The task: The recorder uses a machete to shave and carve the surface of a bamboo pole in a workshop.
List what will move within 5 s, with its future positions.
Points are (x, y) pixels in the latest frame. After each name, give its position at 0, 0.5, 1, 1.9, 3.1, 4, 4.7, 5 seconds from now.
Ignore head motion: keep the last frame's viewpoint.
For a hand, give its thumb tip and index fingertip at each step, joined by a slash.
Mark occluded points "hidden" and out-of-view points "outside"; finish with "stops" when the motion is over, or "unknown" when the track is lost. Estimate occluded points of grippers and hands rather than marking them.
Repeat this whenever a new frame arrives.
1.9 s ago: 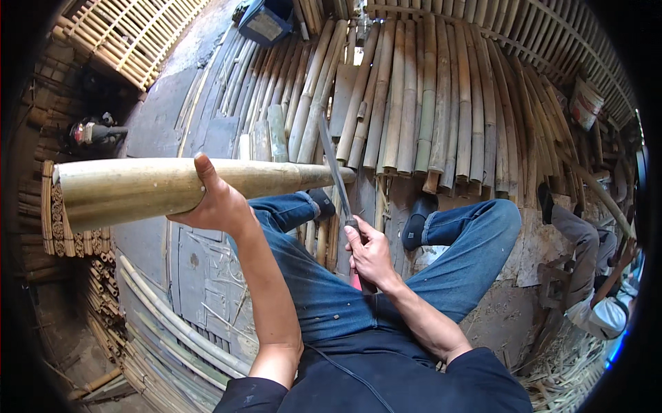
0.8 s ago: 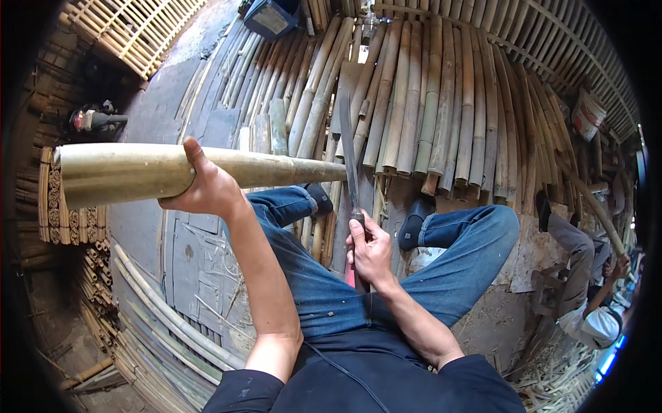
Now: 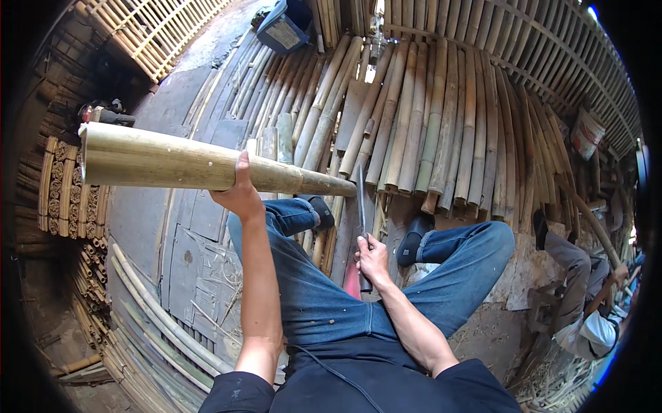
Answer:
green bamboo pole: (228, 169) (181, 208) (238, 237) (231, 240) (253, 185) stops
tan bamboo pole: (364, 112) (364, 112) (364, 112) (364, 112) (364, 112) (331, 93) (333, 132) (334, 158)
machete: (363, 219) (381, 217) (371, 231) (367, 235) (357, 260) (357, 249) (363, 240) (363, 239)
left hand: (234, 154)/(206, 157) (126, 267)/(137, 272) (235, 286)/(247, 287) (259, 273)/(251, 288) (335, 170)/(325, 157) (268, 128)/(256, 132) unknown
right hand: (360, 238)/(360, 235) (378, 229)/(375, 236) (374, 242)/(373, 249) (375, 247)/(376, 255) (348, 266)/(354, 263) (343, 259)/(353, 260) (348, 245)/(348, 248) (346, 246)/(345, 247)

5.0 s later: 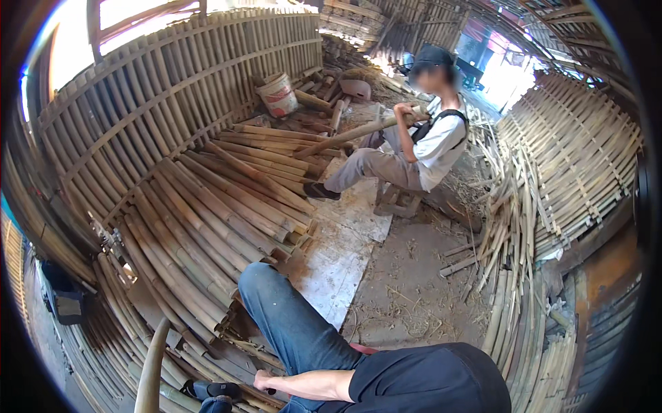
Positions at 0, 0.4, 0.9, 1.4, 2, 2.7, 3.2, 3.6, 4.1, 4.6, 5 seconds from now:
tan bamboo pole: (150, 380) (160, 402) outside outside outside outside outside outside outside outside outside
machete: (257, 369) (258, 371) (272, 377) (261, 373) (252, 371) (263, 371) (206, 364) (200, 375) (217, 366) (160, 339) (226, 347)
right hand: (258, 385)/(259, 385) (264, 387)/(268, 383) (266, 375)/(270, 378) (265, 377)/(268, 380) (263, 378)/(269, 381) (269, 377)/(274, 381) (240, 383)/(245, 378) (243, 391)/(251, 385) (246, 380)/(256, 376) (196, 365)/(211, 375) (241, 350)/(262, 365)

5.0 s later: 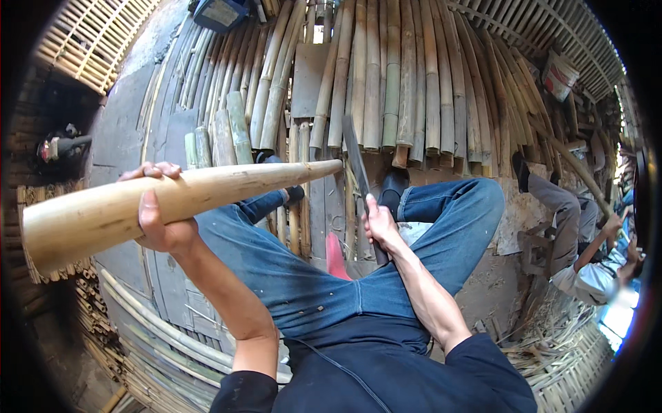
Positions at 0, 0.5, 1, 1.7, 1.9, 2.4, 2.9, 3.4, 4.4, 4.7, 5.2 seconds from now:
tan bamboo pole: (186, 194) (181, 183) (210, 166) (210, 158) (207, 162) (189, 170) (175, 153) (170, 169) (167, 184) (167, 179) (167, 186)
machete: (361, 176) (352, 141) (345, 140) (328, 176) (317, 182) (332, 202) (311, 159) (326, 134) (304, 151) (326, 176) (320, 180)
left hand: (146, 195)/(135, 162) (148, 174)/(134, 146) (132, 158)/(132, 132) (135, 147)/(130, 124) (134, 153)/(131, 127) (134, 171)/(127, 140) (147, 134)/(134, 119) (135, 153)/(123, 139) (131, 179)/(118, 158) (135, 172)/(120, 149) (127, 181)/(117, 158)
right hand: (371, 193)/(364, 220) (369, 193)/(372, 184) (359, 191)/(364, 168) (334, 195)/(335, 167) (325, 202)/(324, 176) (331, 219)/(335, 190) (327, 195)/(325, 162) (331, 183)/(343, 148) (328, 190)/(318, 158) (343, 202)/(331, 174) (338, 205)/(322, 176)

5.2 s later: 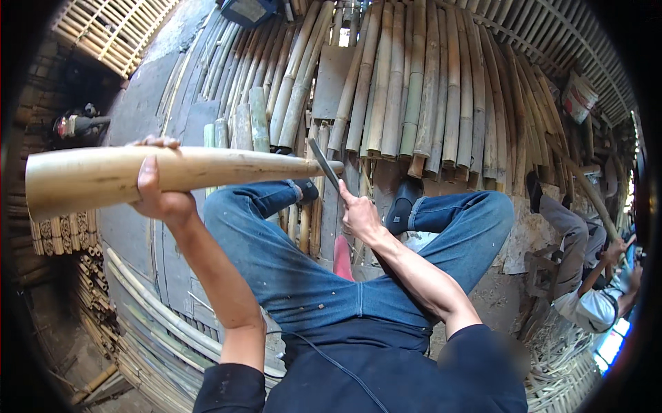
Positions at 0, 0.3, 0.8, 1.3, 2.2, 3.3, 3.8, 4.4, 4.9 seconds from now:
tan bamboo pole: (186, 169) (182, 171) (181, 170) (183, 180) (191, 171) (191, 176) (191, 175) (194, 180) (191, 181)
machete: (335, 181) (330, 158) (330, 156) (328, 165) (331, 145) (316, 186) (318, 185) (319, 184) (352, 185)
left hand: (147, 160)/(139, 138) (146, 169)/(139, 142) (146, 173)/(138, 142) (144, 185)/(137, 152) (147, 175)/(141, 141) (137, 182)/(131, 150) (139, 177)/(132, 148) (140, 184)/(129, 155) (136, 172)/(123, 158)
right hand: (351, 208)/(338, 177) (347, 199)/(347, 169) (347, 199)/(345, 167) (342, 200)/(343, 169) (348, 192)/(350, 158) (339, 219)/(327, 188) (339, 218)/(325, 184) (341, 214)/(327, 183) (355, 197)/(361, 170)

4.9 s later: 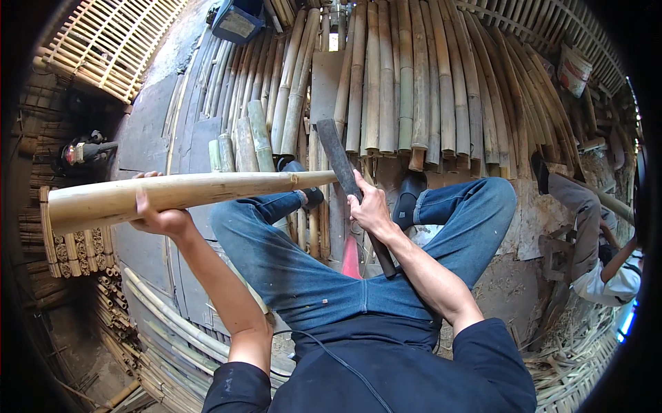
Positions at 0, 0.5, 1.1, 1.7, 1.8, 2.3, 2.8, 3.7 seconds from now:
machete: (349, 184) (323, 187) (318, 158) (306, 166) (305, 159) (322, 158) (354, 198) (374, 205)
left hand: (141, 187)/(130, 176) (153, 159)/(130, 176) (148, 192)/(138, 173) (152, 170)/(139, 184) (153, 170)/(136, 187) (157, 177)/(153, 175) (158, 198)/(137, 185) (172, 184)/(157, 170)
right hand: (352, 195)/(356, 168) (345, 211)/(337, 190) (332, 188)/(331, 155) (330, 202)/(320, 171) (332, 204)/(323, 173) (338, 197)/(338, 167) (353, 218)/(353, 209) (381, 259)/(383, 244)

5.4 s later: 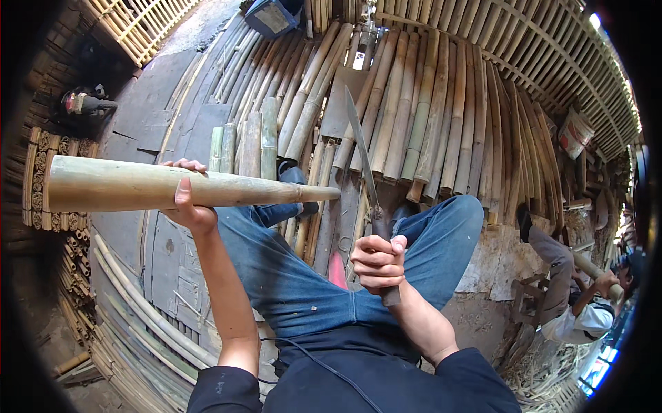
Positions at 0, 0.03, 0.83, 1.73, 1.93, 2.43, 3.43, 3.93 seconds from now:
machete: (368, 176) (369, 178) (359, 208) (356, 208) (358, 194) (352, 170) (342, 142) (337, 184)
left hand: (183, 181)/(171, 160) (183, 181)/(170, 160) (182, 183)/(167, 161) (178, 183)/(165, 163) (176, 183)/(163, 164) (183, 182)/(169, 163) (182, 173)/(166, 160) (173, 181)/(163, 174)
right hand: (402, 248)/(398, 255) (399, 246)/(396, 254) (361, 207)/(368, 218) (348, 230)/(359, 239) (348, 254)/(357, 259) (356, 248)/(360, 249) (359, 235)/(356, 231) (346, 226)/(344, 236)

